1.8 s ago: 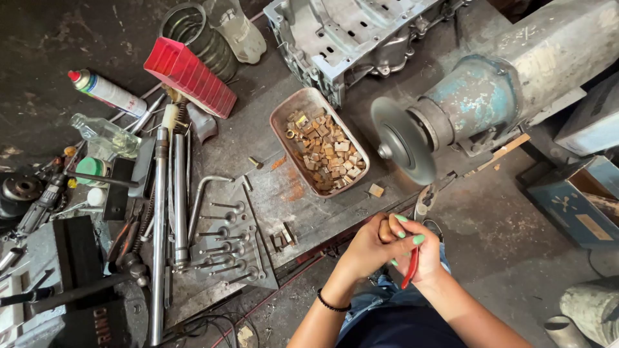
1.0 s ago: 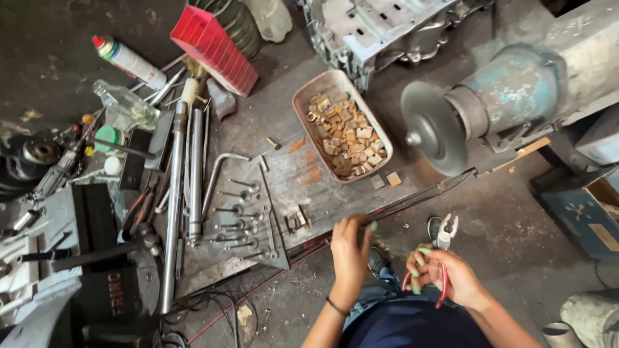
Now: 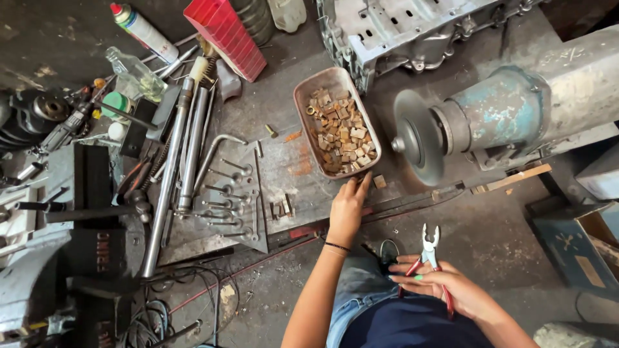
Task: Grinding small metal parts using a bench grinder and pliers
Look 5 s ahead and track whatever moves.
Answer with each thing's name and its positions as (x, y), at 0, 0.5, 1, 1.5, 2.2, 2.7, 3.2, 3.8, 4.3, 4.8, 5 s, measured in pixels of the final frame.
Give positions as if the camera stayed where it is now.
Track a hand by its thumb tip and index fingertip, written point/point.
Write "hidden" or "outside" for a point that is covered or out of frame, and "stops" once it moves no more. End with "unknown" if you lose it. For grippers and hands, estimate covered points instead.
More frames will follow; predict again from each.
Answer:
red-handled pliers: (429, 261) (442, 254) (407, 233) (407, 237) (419, 249) (426, 249) (393, 241) (317, 186) (323, 186) stops
small square rusty metal piece: (362, 180) (367, 187) (375, 224) (377, 230) (385, 250) (398, 248) (362, 238) (291, 219) (391, 211) (409, 213) (372, 211)
left hand: (359, 198)/(368, 173) (369, 194)/(363, 182) (376, 236)/(370, 220) (374, 241)/(370, 225) (378, 256)/(383, 241) (392, 256)/(393, 243) (358, 243)/(367, 228) (295, 225)/(292, 213) (396, 219)/(391, 203) (411, 225)/(404, 207) (373, 227)/(368, 211)
right hand: (417, 278)/(398, 264) (431, 270)/(418, 248) (411, 262)/(402, 211) (408, 253)/(404, 213) (422, 261)/(422, 229) (427, 261)/(418, 231) (396, 254)/(389, 230) (324, 203)/(310, 183) (398, 222)/(403, 216) (414, 222)/(415, 207) (386, 216)/(381, 203)

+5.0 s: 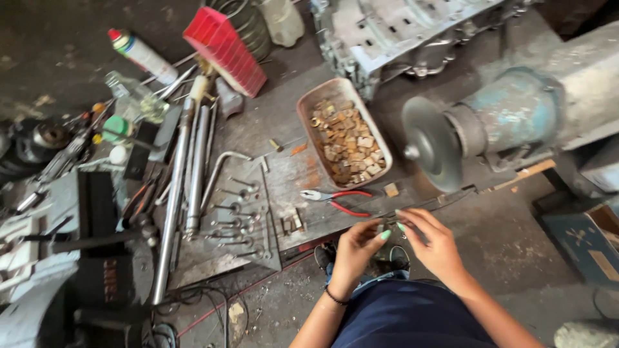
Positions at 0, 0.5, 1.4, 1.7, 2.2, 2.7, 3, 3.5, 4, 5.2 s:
red-handled pliers: (334, 198) (329, 199) (321, 208) (316, 219) (327, 219) (334, 211) (343, 216) (380, 225) (440, 228) (433, 242)
small square rusty metal piece: (389, 221) (314, 222) (275, 190) (278, 190) (292, 193) (302, 187) (316, 188) (368, 200) (456, 200) (400, 181)
left hand: (390, 237)/(382, 221) (326, 228)/(310, 216) (263, 197)/(268, 180) (265, 194)/(272, 195) (283, 193)/(288, 188) (291, 189)/(296, 188) (307, 193)/(304, 192) (379, 227)/(365, 198) (449, 266)/(458, 250) (416, 244)/(424, 253)
right hand: (404, 226)/(397, 213) (347, 210)/(350, 207) (330, 224)/(328, 223) (322, 248)/(316, 241) (326, 238)/(317, 219) (334, 228)/(331, 212) (341, 230)/(348, 210) (374, 246)/(374, 250) (426, 241)/(436, 249) (421, 250)/(418, 252)

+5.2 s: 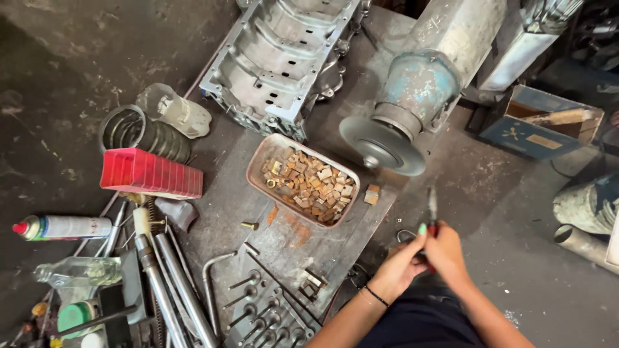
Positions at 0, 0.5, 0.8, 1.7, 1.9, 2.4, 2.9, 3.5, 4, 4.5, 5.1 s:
red-handled pliers: (432, 220) (456, 276) (460, 256) (456, 245) (455, 242) (448, 233) (442, 226) (435, 207) (422, 207) (424, 206) (428, 220)
small square rusty metal piece: (373, 189) hidden hidden (426, 224) (427, 222) (419, 210) (420, 199) (426, 175) (418, 175) (421, 172) (425, 182)
left hand: (423, 233)/(433, 235) (392, 207)/(388, 188) (373, 203)/(369, 179) (441, 240)/(423, 210) (440, 238)/(421, 208) (439, 231)/(405, 188) (449, 215)/(465, 218) (458, 209)/(457, 205) (446, 223)/(456, 220) (448, 225)/(458, 222) (452, 233)/(446, 240)
right hand: (428, 233)/(426, 235) (448, 271)/(440, 280) (454, 264)/(454, 282) (459, 260)/(455, 263) (457, 256)/(451, 259) (446, 244)/(452, 247) (451, 246)/(450, 242) (424, 250)/(435, 213) (406, 241)/(425, 218) (406, 241)/(422, 219) (417, 252)/(420, 229)

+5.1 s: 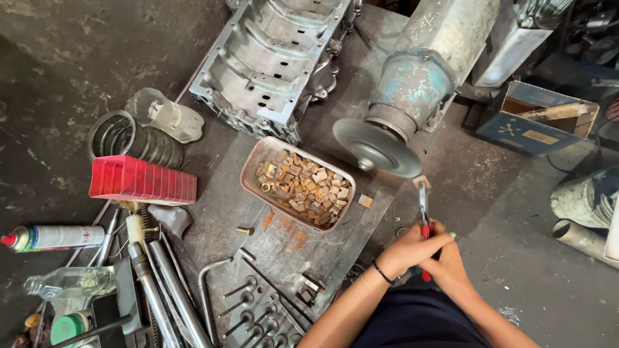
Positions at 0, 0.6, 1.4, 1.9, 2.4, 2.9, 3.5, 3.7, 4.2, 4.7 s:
red-handled pliers: (425, 222) (422, 225) (409, 273) (412, 270) (417, 263) (425, 260) (451, 259) (447, 224) (425, 208) (423, 207)
small square rusty metal piece: (422, 183) (410, 186) (380, 240) (374, 250) (385, 236) (391, 230) (425, 219) (435, 187) (423, 172) (423, 171)
left hand: (449, 235)/(444, 242) (444, 232)/(443, 226) (379, 255)/(383, 237) (367, 255)/(381, 241) (379, 242)/(394, 222) (391, 238)/(396, 220) (422, 233)/(433, 206) (448, 245)/(448, 220) (436, 230)/(433, 212) (433, 225)/(433, 210)
right hand: (414, 254)/(418, 231) (423, 262)/(422, 224) (423, 301)/(401, 295) (416, 289)/(400, 281) (421, 288)/(403, 254) (428, 278)/(415, 274) (448, 282)/(444, 276) (447, 247)/(451, 247) (417, 227)/(433, 222) (414, 221)/(428, 221)

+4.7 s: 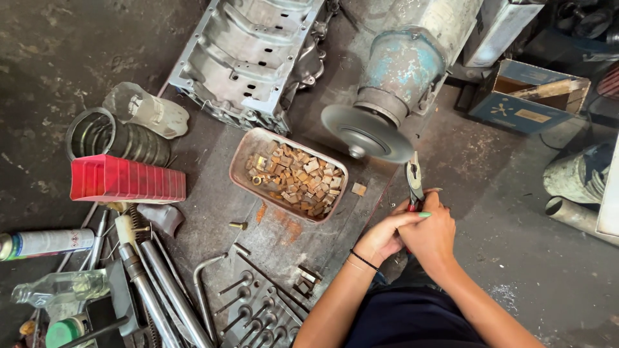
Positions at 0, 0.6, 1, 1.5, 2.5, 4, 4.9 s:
red-handled pliers: (415, 194) (413, 196) (418, 200) (416, 198) (415, 196) (409, 199) (450, 228)
small square rusty metal piece: (414, 158) (407, 162) (416, 165) (415, 162) (414, 159) (404, 165) (442, 180)
left hand: (426, 212)/(426, 196) (423, 213)/(422, 198) (428, 222)/(424, 208) (427, 218)/(425, 204) (425, 215)/(424, 202) (425, 212)/(421, 201) (437, 251)/(443, 209)
right hand: (407, 209)/(420, 208) (406, 211)/(419, 209) (412, 219)/(426, 216) (410, 213)/(422, 212) (410, 215)/(422, 214) (404, 217)/(416, 210) (436, 250)/(429, 230)

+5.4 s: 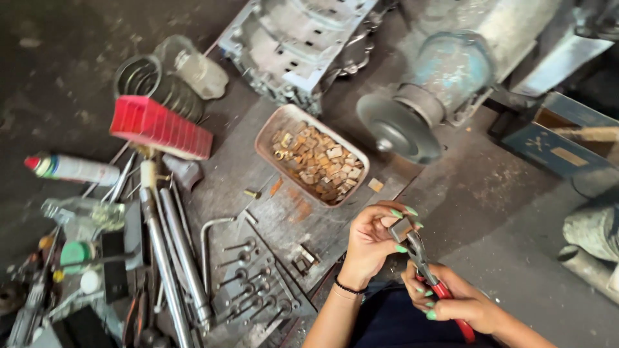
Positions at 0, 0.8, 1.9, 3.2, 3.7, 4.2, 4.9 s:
red-handled pliers: (429, 276) (394, 269) (410, 258) (453, 240) (435, 213) (427, 204) (425, 200)
small square rusty metal piece: (401, 229) (346, 231) (366, 246) (450, 197) (446, 172) (442, 166) (437, 164)
left hand: (405, 243)/(399, 217) (340, 243)/(342, 221) (363, 242)/(376, 234) (469, 230)/(478, 244) (447, 226)/(462, 225) (433, 221)/(420, 223) (436, 215)/(437, 215)
right hand: (431, 314)/(428, 290) (390, 290)/(381, 287) (418, 276)/(399, 269) (434, 284)/(431, 255) (410, 242)/(428, 234) (398, 233)/(426, 217) (393, 222)/(423, 223)

